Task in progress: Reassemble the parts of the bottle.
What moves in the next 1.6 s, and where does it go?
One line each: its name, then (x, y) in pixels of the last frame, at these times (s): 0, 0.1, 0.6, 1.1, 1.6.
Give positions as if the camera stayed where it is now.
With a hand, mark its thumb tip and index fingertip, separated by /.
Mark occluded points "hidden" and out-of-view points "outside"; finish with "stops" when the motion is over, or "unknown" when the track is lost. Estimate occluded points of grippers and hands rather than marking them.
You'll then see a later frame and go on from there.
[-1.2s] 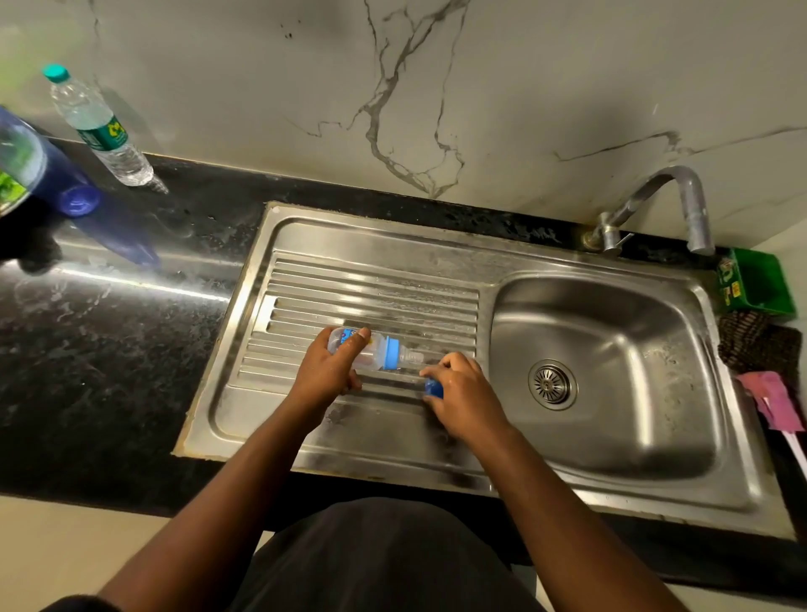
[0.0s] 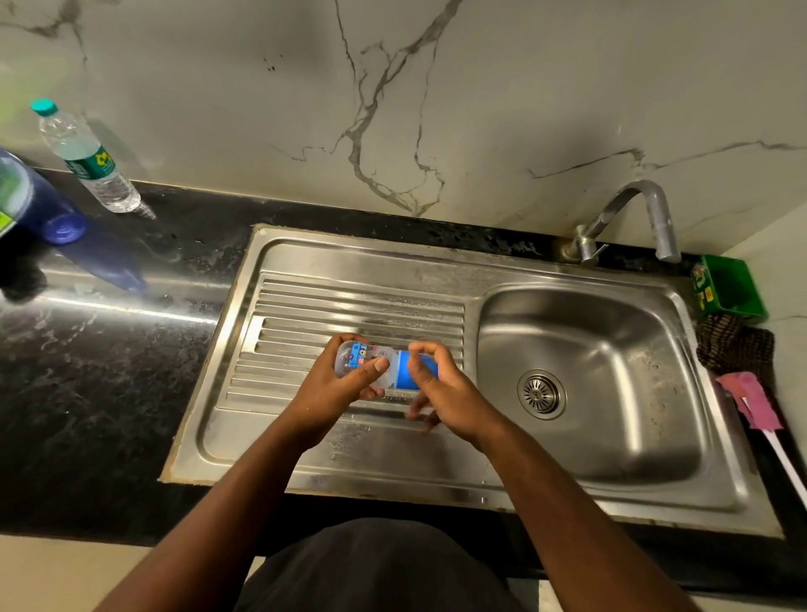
blue bottle cap: (421, 370) (425, 363) (428, 369) (391, 344) (377, 341)
left hand: (385, 358)/(374, 352) (380, 351)/(374, 347) (381, 345)/(379, 351) (379, 372)/(373, 344) (383, 379)/(371, 341)
right hand: (405, 359)/(407, 349) (394, 381)/(411, 338) (396, 380)/(409, 347) (368, 362)/(389, 331) (359, 375)/(389, 322)

